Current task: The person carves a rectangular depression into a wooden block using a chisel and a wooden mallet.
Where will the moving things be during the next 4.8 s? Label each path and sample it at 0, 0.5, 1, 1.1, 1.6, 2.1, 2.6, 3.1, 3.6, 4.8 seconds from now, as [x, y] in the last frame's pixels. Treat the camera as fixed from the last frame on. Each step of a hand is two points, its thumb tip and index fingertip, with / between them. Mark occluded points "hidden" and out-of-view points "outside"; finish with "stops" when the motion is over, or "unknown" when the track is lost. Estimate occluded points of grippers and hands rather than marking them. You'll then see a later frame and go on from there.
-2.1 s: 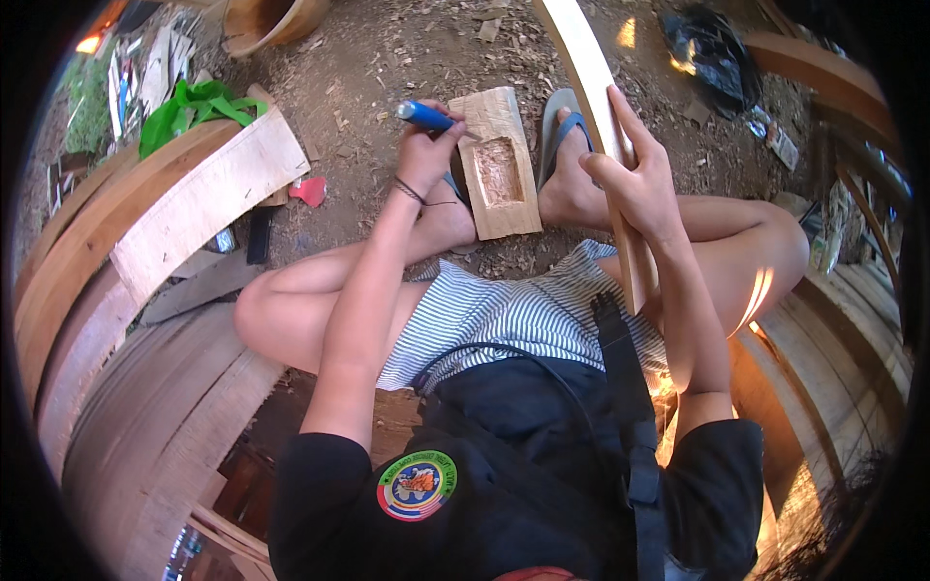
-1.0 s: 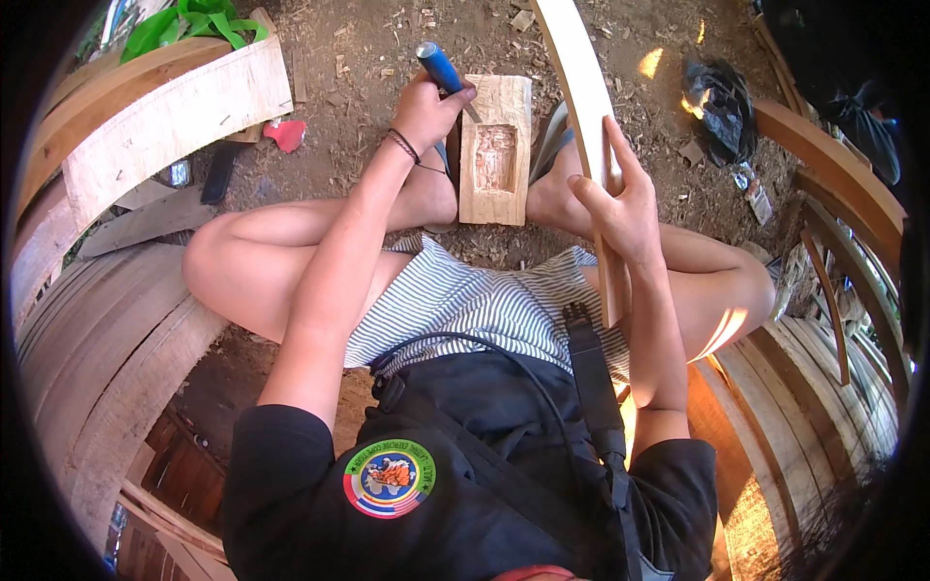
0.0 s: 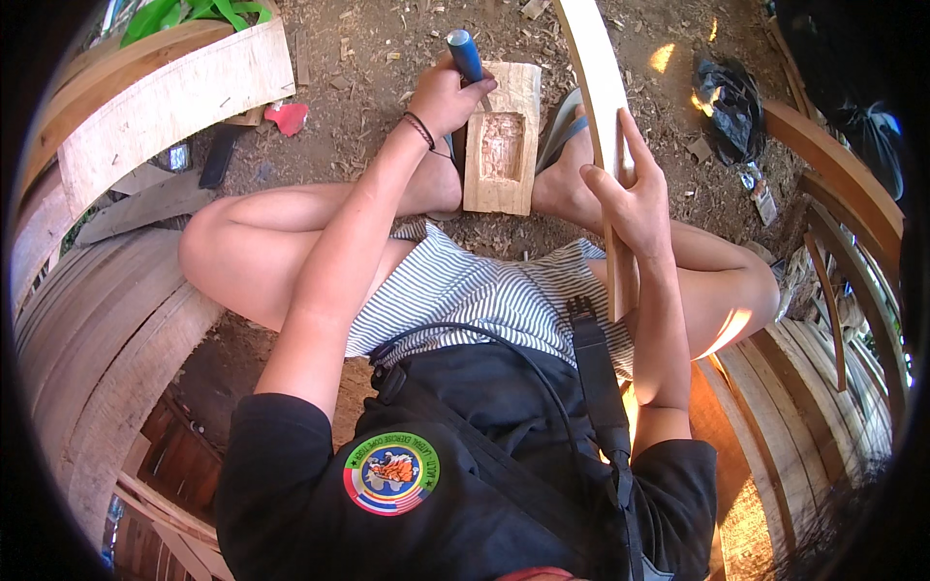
blue-handled chisel: [472, 71] [480, 68] [488, 70] [486, 70] [484, 70] [490, 71] [491, 72] [489, 70] [487, 70] [501, 65]
long wooden plank mallet: [607, 125] [606, 124] [602, 125] [603, 125] [605, 126] [605, 126] [603, 126] [686, 103] [636, 128] [644, 94]
left hand: [494, 83]/[481, 74] [499, 82]/[484, 73] [507, 87]/[494, 77] [506, 87]/[493, 77] [505, 86]/[489, 76] [508, 88]/[494, 77] [509, 89]/[494, 77] [507, 86]/[491, 65] [506, 84]/[487, 76] [515, 80]/[503, 71]
right hand: [591, 172]/[622, 119] [590, 171]/[621, 116] [587, 173]/[617, 117] [588, 173]/[619, 117] [588, 173]/[620, 119] [587, 172]/[619, 119] [587, 172]/[618, 120] [634, 173]/[708, 75] [604, 183]/[653, 94] [623, 153]/[630, 82]

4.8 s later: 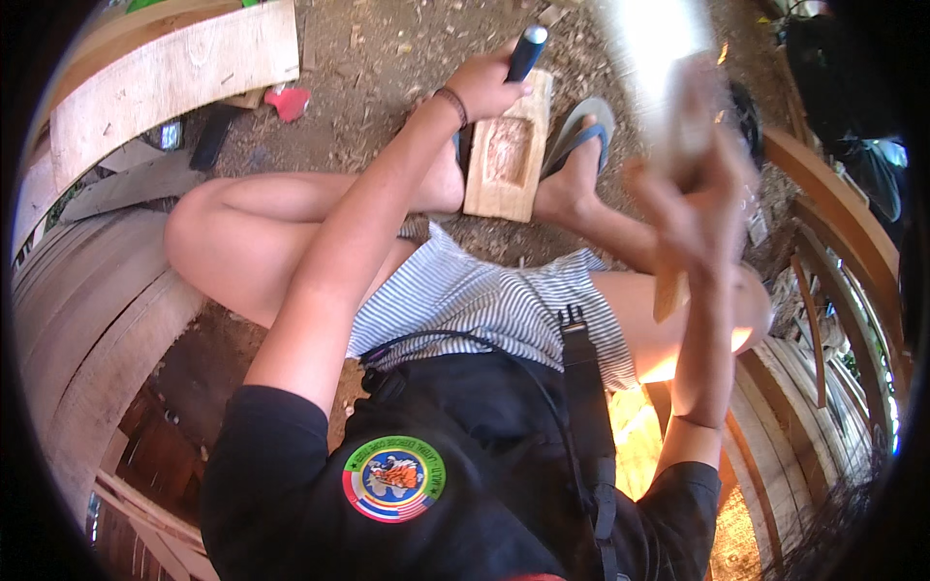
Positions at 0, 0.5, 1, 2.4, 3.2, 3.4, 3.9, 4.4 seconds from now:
blue-handled chisel: [519, 68] [455, 64] [488, 61] [496, 66] [522, 81] [521, 74] [504, 71] [515, 79]
long wooden plank mallet: [671, 116] [647, 141] [620, 144] [620, 146] [595, 129] [759, 137] [698, 141] [695, 157]
left hand: [531, 85]/[519, 74] [468, 62]/[465, 64] [506, 74]/[490, 64] [511, 77]/[495, 73] [534, 94]/[528, 66] [531, 94]/[518, 71] [522, 85]/[503, 72] [533, 96]/[516, 82]
right hand: [643, 172]/[660, 103] [623, 193]/[657, 131] [602, 196]/[635, 138] [601, 197]/[634, 142] [610, 191]/[628, 106] [693, 161]/[781, 86] [654, 176]/[712, 125] [668, 185]/[735, 118]

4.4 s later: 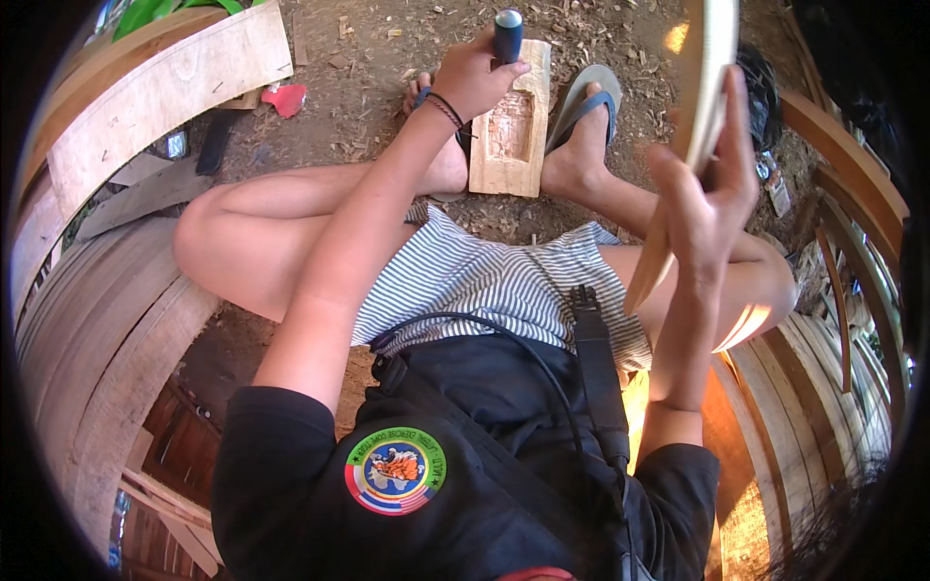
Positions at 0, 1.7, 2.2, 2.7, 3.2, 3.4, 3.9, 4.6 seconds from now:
blue-handled chisel: [507, 52] [476, 51] [483, 48] [484, 49] [493, 48] [502, 48] [499, 53] [497, 63]
long wooden plank mallet: [697, 116] [654, 109] [647, 112] [647, 112] [674, 103] [650, 85] [552, 16] [626, 120]
left hand: [527, 67]/[508, 55] [497, 59]/[478, 50] [504, 61]/[485, 50] [506, 62]/[485, 50] [514, 66]/[496, 51] [518, 65]/[505, 48] [512, 66]/[505, 45] [512, 76]/[508, 63]
right hand: [669, 148]/[739, 72] [633, 156]/[666, 99] [628, 160]/[661, 97] [626, 159]/[661, 97] [643, 154]/[695, 62] [599, 141]/[658, 54] [600, 130]/[603, 26] [609, 170]/[642, 112]

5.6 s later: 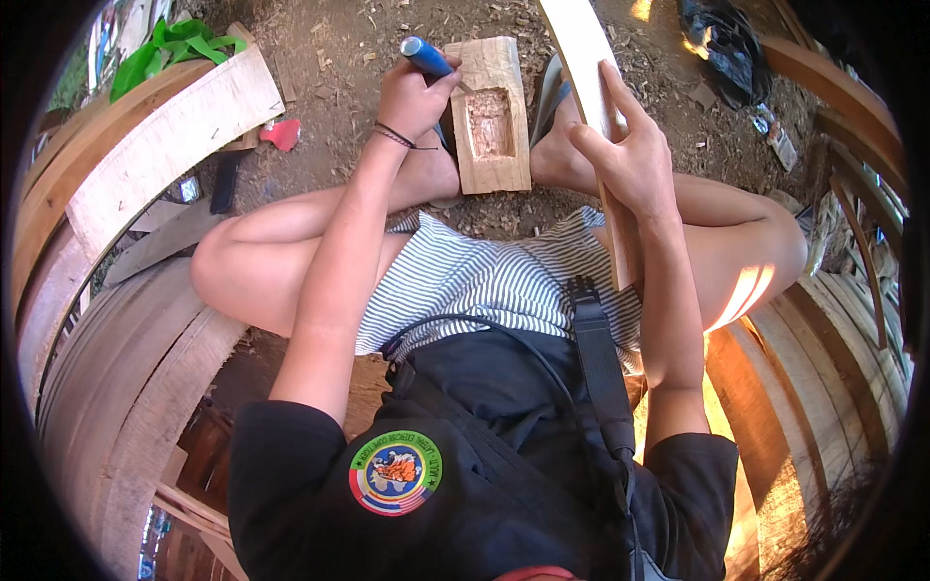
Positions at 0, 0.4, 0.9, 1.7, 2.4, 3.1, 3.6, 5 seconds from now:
blue-handled chisel: [439, 67] [437, 66] [439, 64] [439, 64] [439, 63] [440, 63] [457, 45] [464, 31]
long wooden plank mallet: [594, 90] [587, 89] [588, 90] [586, 91] [585, 92] [584, 93] [575, 81] [590, 22]
right hand: [576, 132]/[609, 70] [571, 132]/[603, 71] [570, 134]/[602, 73] [568, 135]/[600, 75] [567, 135]/[600, 75] [567, 136]/[600, 76] [559, 127]/[588, 53] outside

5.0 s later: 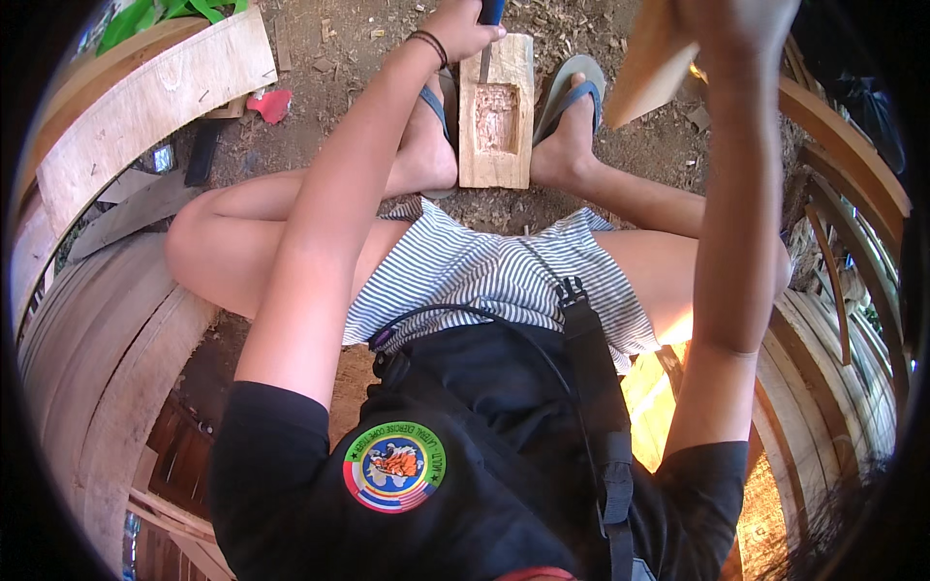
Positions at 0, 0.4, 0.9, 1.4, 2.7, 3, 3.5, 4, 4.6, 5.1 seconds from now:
blue-handled chisel: [491, 20] [472, 38] [469, 39] [476, 50] [482, 61] [461, 27] [455, 39] [482, 60] [422, 47] [422, 54]
long wooden plank mallet: [657, 51] [710, 94] [676, 74] [680, 98] [790, 127] [823, 192] [798, 151] [792, 181] [726, 146] [669, 87]
left hand: [504, 30]/[496, 17] [484, 47]/[473, 39] [480, 52]/[468, 46] [489, 63]/[484, 51] [510, 67]/[503, 44] [484, 16]/[462, 11] [470, 42]/[459, 28] [505, 77]/[495, 53] [404, 22]/[400, 27] [391, 46]/[400, 51]
right hand: outside [650, 20]/outside [656, 94]/outside [648, 104]/[720, 1] [595, 138]/[626, 52] [664, 113]/[701, 60] [655, 108]/[700, 58] [623, 142]/[698, 37] [611, 135]/[647, 89] [620, 102]/[650, 81]

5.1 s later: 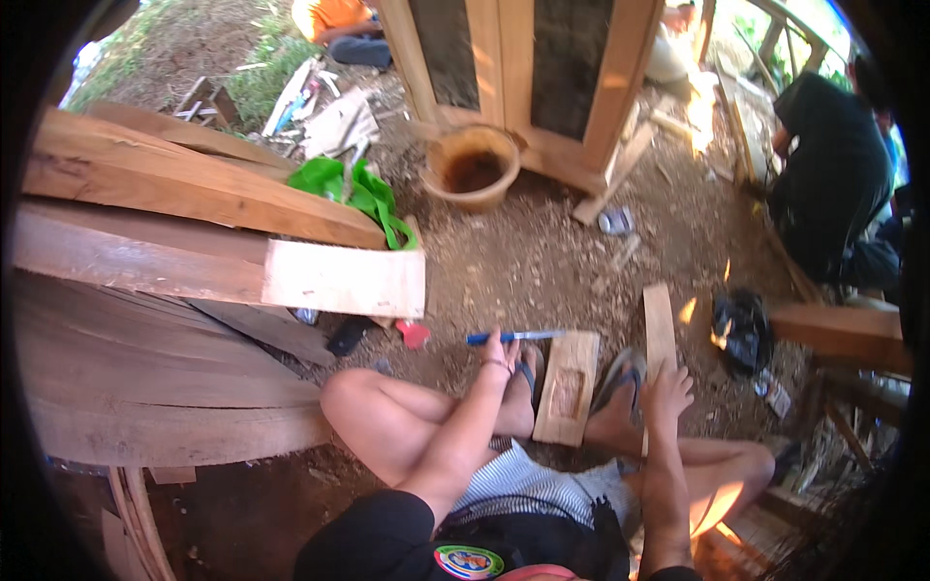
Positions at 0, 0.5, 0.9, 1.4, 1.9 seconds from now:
blue-handled chisel: [516, 337] [474, 337] [470, 327] [491, 342] [491, 342]
wooden block with carved recess: [567, 388] [568, 388] [565, 356] [594, 338] [546, 311]
left hand: [496, 325]/[500, 330] [459, 339]/[474, 343] [460, 294]/[469, 299] [601, 349]/[596, 311] [527, 292]/[514, 278]
right hand: [646, 376]/[667, 356] [549, 434]/[547, 419] [537, 398]/[546, 382] [605, 341]/[588, 337] [527, 352]/[546, 313]

